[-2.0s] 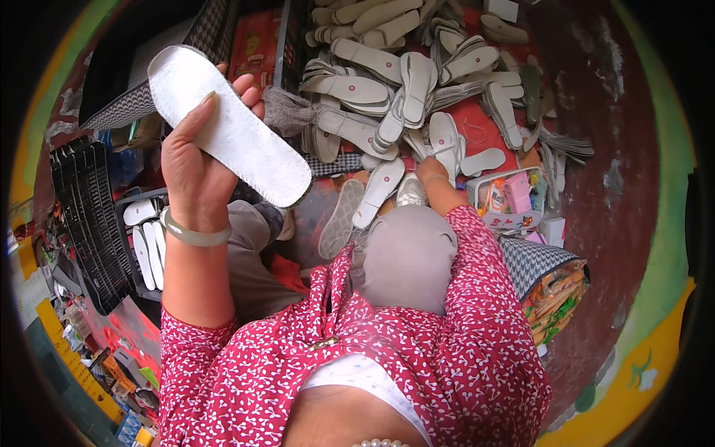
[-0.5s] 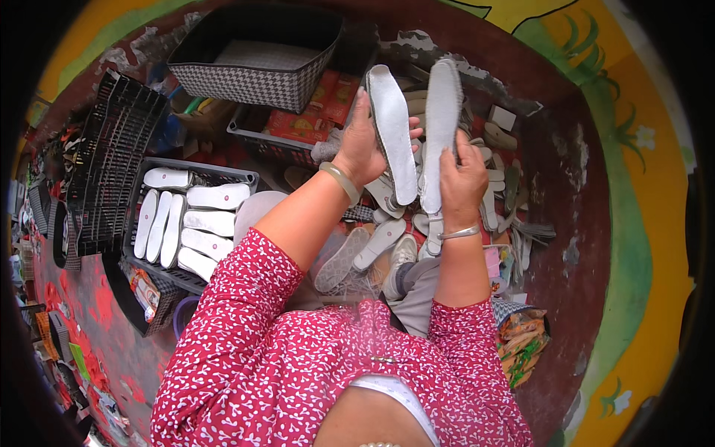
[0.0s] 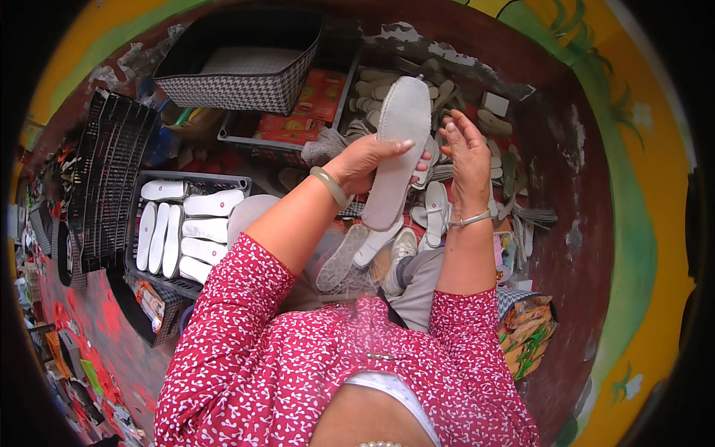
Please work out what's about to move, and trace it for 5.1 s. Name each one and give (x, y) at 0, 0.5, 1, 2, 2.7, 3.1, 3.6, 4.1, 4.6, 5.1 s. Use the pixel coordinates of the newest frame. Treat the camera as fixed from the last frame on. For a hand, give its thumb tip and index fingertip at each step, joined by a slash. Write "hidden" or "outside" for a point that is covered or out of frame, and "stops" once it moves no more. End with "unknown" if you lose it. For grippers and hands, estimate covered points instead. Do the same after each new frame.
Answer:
stack of white insoles: (398, 151) (404, 163) (405, 171) (354, 119) (346, 122) (337, 116) (339, 103) (324, 109) (323, 120) (342, 108)
left hand: (411, 141)/(422, 143) (417, 173)/(424, 158) (409, 191)/(428, 182) (273, 69)/(304, 62) (281, 73)/(290, 57) (333, 88)/(335, 71) (351, 86)/(355, 67) (329, 85)/(324, 75) (322, 90)/(320, 97) (342, 82)/(349, 52)
right hand: (450, 124)/(450, 113) (442, 127)/(451, 105) (449, 134)/(439, 105) (417, 147)/(408, 140) (406, 139)/(390, 136) (399, 137)/(365, 136) (387, 142)/(366, 138) (358, 158)/(399, 109) (364, 162)/(366, 141) (381, 156)/(361, 148)

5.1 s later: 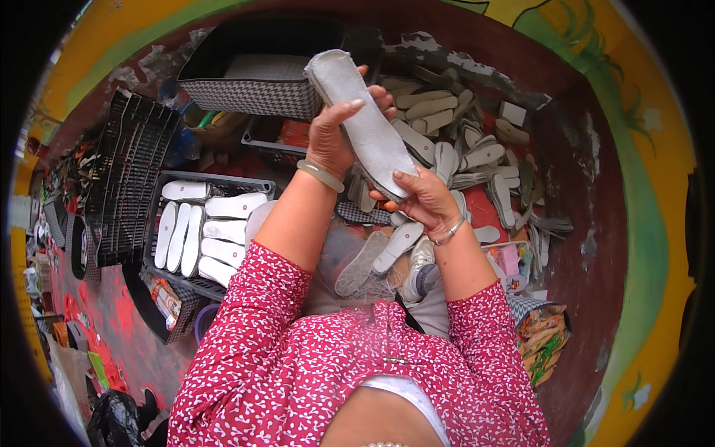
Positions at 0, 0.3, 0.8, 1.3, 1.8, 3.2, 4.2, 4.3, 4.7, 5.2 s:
stack of white insoles: (362, 125) (362, 128) (370, 133) (385, 154) (493, 112) (365, 115) (361, 109) stops
left hand: (359, 102)/(366, 72) (366, 102)/(370, 76) (371, 107)/(382, 84) (341, 82)/(352, 87) (314, 103)/(340, 110) (367, 113)/(377, 108) (362, 108)/(369, 107) stops
right hand: (400, 170)/(382, 163) (416, 157)/(378, 161) (398, 179)/(375, 171) (418, 183)/(400, 177) (503, 160)/(509, 153) (481, 260)/(509, 239) outside outside (503, 398)/(494, 389) (506, 382)/(496, 372)

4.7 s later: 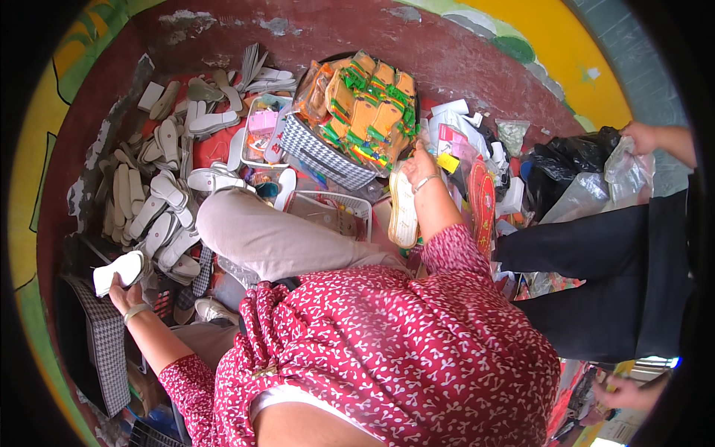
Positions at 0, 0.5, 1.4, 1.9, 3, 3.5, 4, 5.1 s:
stack of white insoles: (118, 273) (116, 273) (118, 271) (121, 281) (114, 260) (108, 272) (105, 274) (143, 289)
red insoles in clear plastic wrap: (481, 207) (481, 207) (481, 207) (481, 207) (469, 237) (460, 211) (445, 185) hidden
left hand: (115, 271)/(115, 264) (114, 271)/(115, 263) (115, 270)/(115, 263) (117, 278)/(119, 272) (110, 261)/(112, 252) (104, 272)/(106, 259) (106, 276)/(108, 265) (321, 427)/(339, 434)
right hand: (420, 138)/(409, 147) (408, 131)/(393, 141) (412, 134)/(411, 141) (462, 143)/(470, 145) (460, 238)/(491, 210) (451, 197)/(472, 185) (425, 182)/(456, 167) (145, 281)/(141, 282)

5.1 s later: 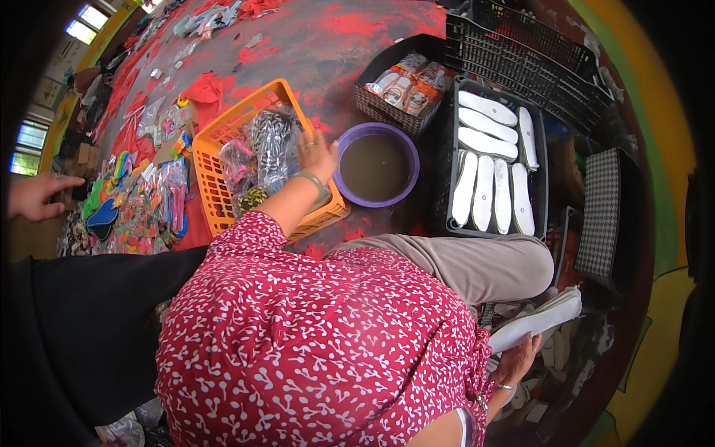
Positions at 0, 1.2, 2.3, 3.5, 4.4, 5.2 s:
stack of white insoles: (536, 320) (536, 339) (535, 341) (522, 364) (508, 364) (511, 354)
orange plastic basket of packaged goods: (264, 163) (279, 166) (276, 164) hidden hidden hidden
left hand: (337, 142)/(315, 130) (315, 211)/(307, 190) (328, 213)/(334, 187) (531, 369)/(534, 367) (514, 368)/(516, 368) (517, 359)/(520, 357)
right hand: (531, 333)/(537, 324) (532, 348)/(536, 342) (532, 349)/(536, 341) (498, 375)/(510, 376) (321, 411)/(313, 412) (340, 402)/(339, 407)

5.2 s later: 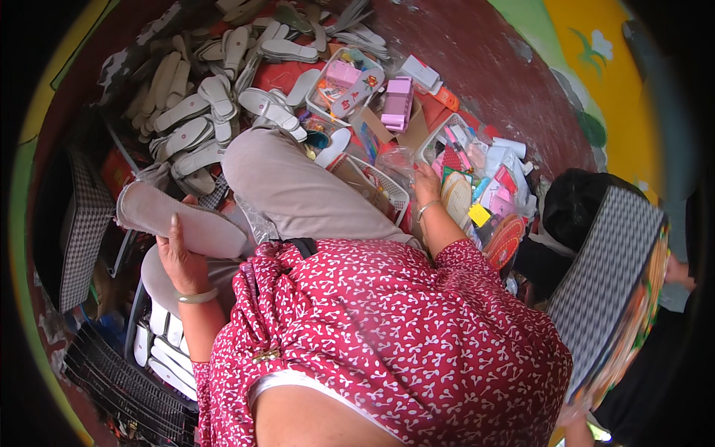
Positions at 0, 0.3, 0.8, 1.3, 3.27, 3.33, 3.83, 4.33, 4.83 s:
stack of white insoles: (182, 221) (180, 220) (185, 213) (179, 222) (180, 268) (183, 267) (149, 296) (143, 309) (148, 319)
red insoles in clear plastic wrap: (505, 242) (505, 242) (472, 274) (488, 266) hidden hidden hidden hidden hidden
left hand: (174, 217)/(172, 202) (171, 215)/(171, 200) (175, 205)/(175, 192) (171, 217)/(168, 201) (173, 259)/(155, 246) (176, 258)/(157, 246) (134, 298)/(131, 287) (126, 319)/(122, 296) (135, 319)/(124, 305)
right hand: (415, 171)/(420, 161) (479, 177)/(488, 165) (498, 226)/(516, 226) (524, 223)/(527, 230) (133, 234)/(138, 246) (136, 234)/(143, 244) (154, 283)/(153, 270) (162, 289)/(165, 291) (203, 178)/(200, 182)

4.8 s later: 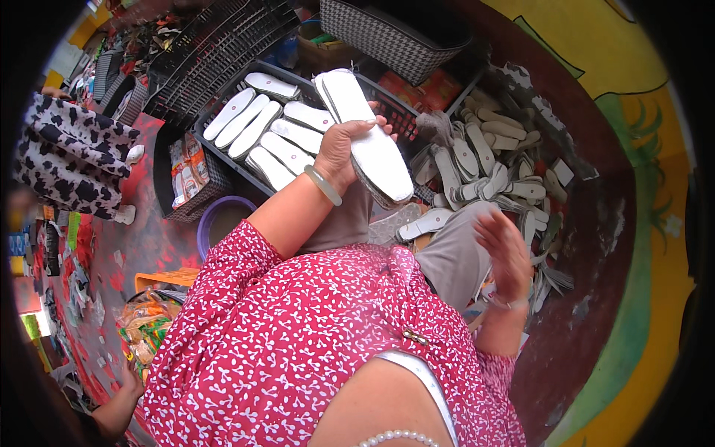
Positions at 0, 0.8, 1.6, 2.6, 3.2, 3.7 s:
stack of white insoles: (364, 136) (392, 142) (383, 149) (405, 160) stops
left hand: (372, 123)/(375, 105) (404, 132)/(414, 127) (397, 131)/(405, 124) (420, 154)/(427, 146) stops
right hand: (508, 232)/(491, 217) (411, 445)/(408, 440) (475, 298)/(499, 277) (395, 444)/(393, 441) (394, 428)/(398, 441) (417, 440)/(420, 445)

